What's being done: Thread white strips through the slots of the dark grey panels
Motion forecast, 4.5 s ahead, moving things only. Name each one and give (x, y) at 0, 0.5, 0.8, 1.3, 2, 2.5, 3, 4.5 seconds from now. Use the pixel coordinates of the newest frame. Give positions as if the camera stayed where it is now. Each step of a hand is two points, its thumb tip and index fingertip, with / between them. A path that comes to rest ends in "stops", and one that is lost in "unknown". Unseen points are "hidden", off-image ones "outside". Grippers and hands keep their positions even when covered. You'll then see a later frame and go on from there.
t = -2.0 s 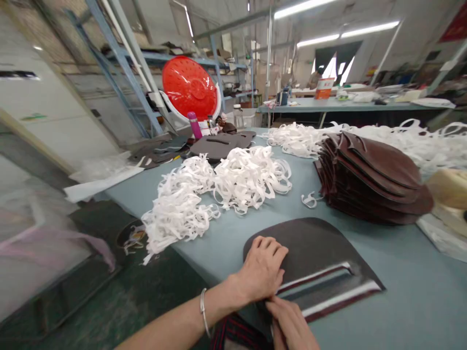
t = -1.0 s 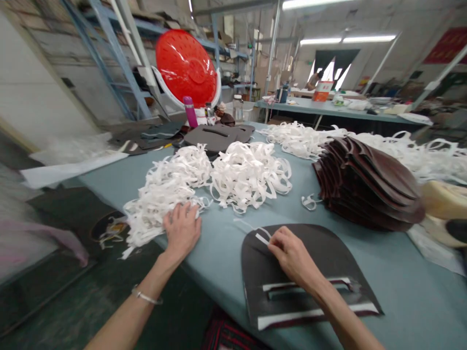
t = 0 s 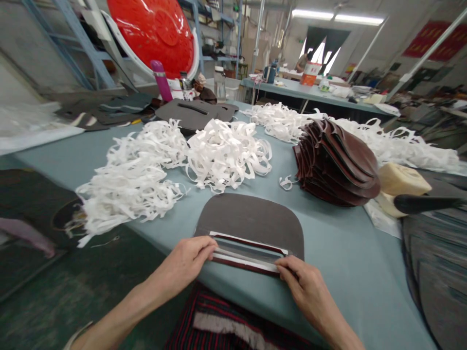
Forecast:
white strip: (246, 260) (244, 253) (246, 255) (247, 253) (248, 252) (232, 238) (229, 240) (244, 252)
left hand: (216, 244)/(214, 257) (205, 242)/(205, 247) (204, 243)/(205, 248) (208, 243)/(210, 244) (203, 264)/(225, 247) (216, 242)/(222, 232) (209, 239)/(210, 235) (214, 242)/(218, 234)
right hand: (281, 266)/(275, 272) (279, 262)/(284, 271) (280, 262)/(286, 274) (287, 263)/(288, 273) (290, 265)/(290, 269) (250, 245)/(246, 248) (257, 239)/(254, 244) (285, 272)/(277, 271)

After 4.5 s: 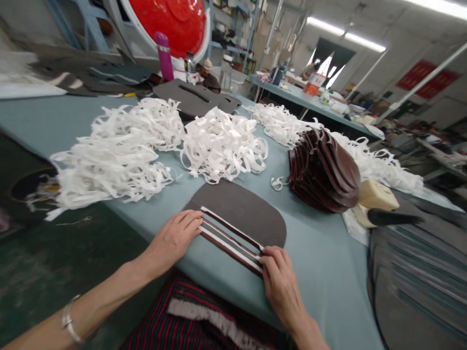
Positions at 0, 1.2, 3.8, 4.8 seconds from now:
dark grey slotted panel with brown face: (420, 297) (420, 297) outside outside
left hand: (201, 230)/(206, 223) (200, 232)/(210, 225) (254, 200)/(252, 200) (343, 311)/(357, 291)
right hand: (266, 264)/(258, 263) (254, 273)/(252, 260) (425, 335)/(416, 337) outside

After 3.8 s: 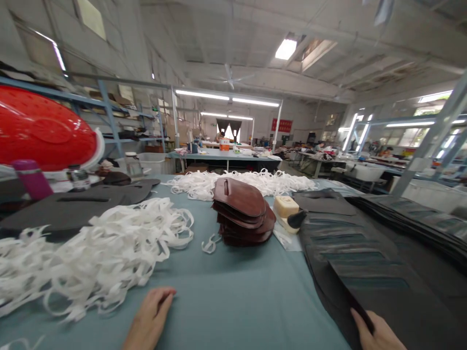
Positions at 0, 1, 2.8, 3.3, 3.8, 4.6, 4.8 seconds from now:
dark grey slotted panel with brown face: (390, 301) (395, 344) hidden outside outside outside outside
white strip: hidden hidden hidden hidden hidden (174, 247) (204, 261)
left hand: (173, 292)/(175, 291) outside/(301, 312) unknown
right hand: (354, 306)/(356, 313) (416, 304)/(411, 297) unknown

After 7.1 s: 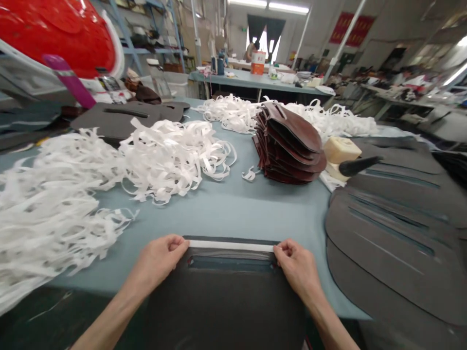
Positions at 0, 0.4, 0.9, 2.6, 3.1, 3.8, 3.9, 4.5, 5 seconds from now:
dark grey slotted panel with brown face: (228, 297) (228, 297) (228, 297) (219, 254) (212, 286) (225, 285) stops
white strip: (231, 246) (232, 246) (219, 243) (219, 239) (222, 239) (229, 235) stops
white strip: hidden hidden hidden hidden hidden hidden hidden (175, 231) (222, 261)
left hand: (189, 241)/(184, 250) (189, 242)/(184, 241) (192, 254)/(198, 236) (185, 239)/(202, 226) (187, 241)/(203, 228) (104, 239)/(111, 222) (94, 237)/(87, 218) (104, 226)/(85, 214) (209, 256)/(206, 275)
right hand: (277, 247)/(277, 256) (280, 247)/(280, 251) (246, 242)/(250, 242) (239, 244)/(237, 243) (253, 248)/(246, 247) (150, 221)/(150, 225) (130, 213)/(131, 214) (211, 236)/(205, 239) (241, 255)/(232, 254)

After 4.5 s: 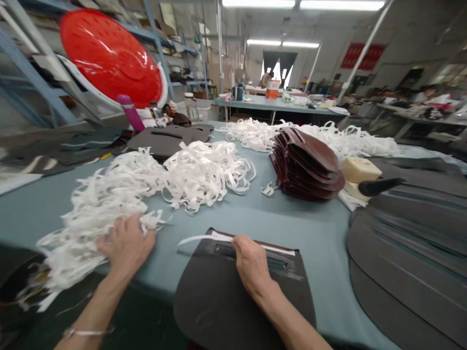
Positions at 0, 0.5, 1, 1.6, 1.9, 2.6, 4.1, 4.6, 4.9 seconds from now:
dark grey slotted panel with brown face: (241, 290) (241, 290) (241, 290) (241, 290) (241, 290) (241, 290) (234, 276) (238, 285) (238, 285)
white strip: (208, 237) (256, 269) (249, 268) (248, 263) (251, 262) (259, 258) (236, 253) (239, 264) (239, 264)
left hand: (152, 227)/(140, 216) (241, 261)/(236, 279) (215, 256)/(215, 262) (209, 252)/(212, 256) (211, 252)/(212, 254) (231, 279)/(238, 256) (203, 244)/(204, 237) (216, 255)/(215, 249) (217, 257)/(216, 253)
right hand: (238, 244)/(232, 247) (268, 263)/(259, 261) (286, 278)/(287, 283) (287, 273)/(289, 283) (289, 272)/(290, 282) (296, 273)/(294, 280) (260, 261)/(260, 263) (261, 262)/(263, 267) (276, 274)/(280, 281)

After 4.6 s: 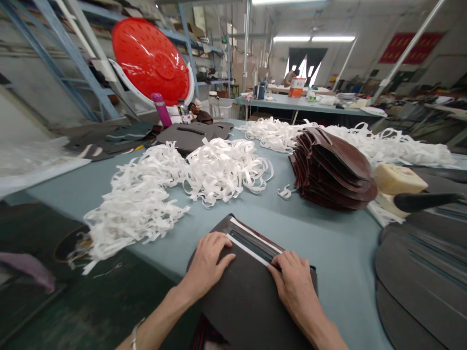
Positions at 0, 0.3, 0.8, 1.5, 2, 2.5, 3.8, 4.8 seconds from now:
right hand: (273, 265)/(275, 271) (289, 281)/(293, 289) (245, 244)/(241, 247) (239, 242)/(241, 248) (238, 241)/(233, 246) (238, 244)/(233, 236) (241, 243)/(241, 246) (240, 242)/(239, 245)

